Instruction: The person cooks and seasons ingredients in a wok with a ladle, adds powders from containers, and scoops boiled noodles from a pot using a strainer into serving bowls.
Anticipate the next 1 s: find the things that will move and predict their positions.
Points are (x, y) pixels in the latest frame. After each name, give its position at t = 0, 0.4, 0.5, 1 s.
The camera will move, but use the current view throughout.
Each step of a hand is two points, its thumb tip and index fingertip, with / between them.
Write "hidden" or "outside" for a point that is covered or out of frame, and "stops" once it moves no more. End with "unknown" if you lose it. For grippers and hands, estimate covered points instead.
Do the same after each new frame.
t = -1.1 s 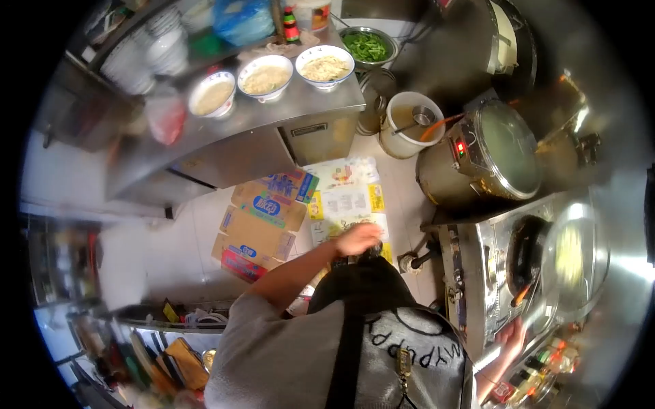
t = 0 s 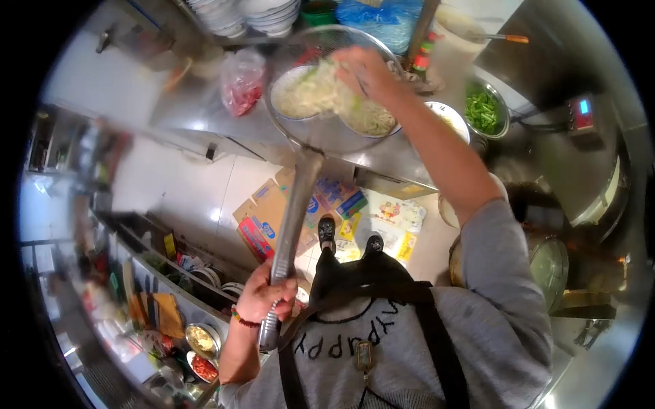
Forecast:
long-handled metal mesh strainer: (319, 123) (211, 92) (198, 93) (195, 75)
clump of boiled noodles with greens: (319, 92) (210, 68) (199, 70) (199, 55)
bunch of long noodle strands: (341, 82) (246, 19) (250, 24) (279, 23)
left hand: (293, 284)/(291, 271) (210, 207)/(209, 202) (202, 197)/(202, 192) (185, 175)/(188, 172)
right hand: (336, 71)/(336, 62) outside (251, 7)/(251, 4) (279, 7)/(290, 4)

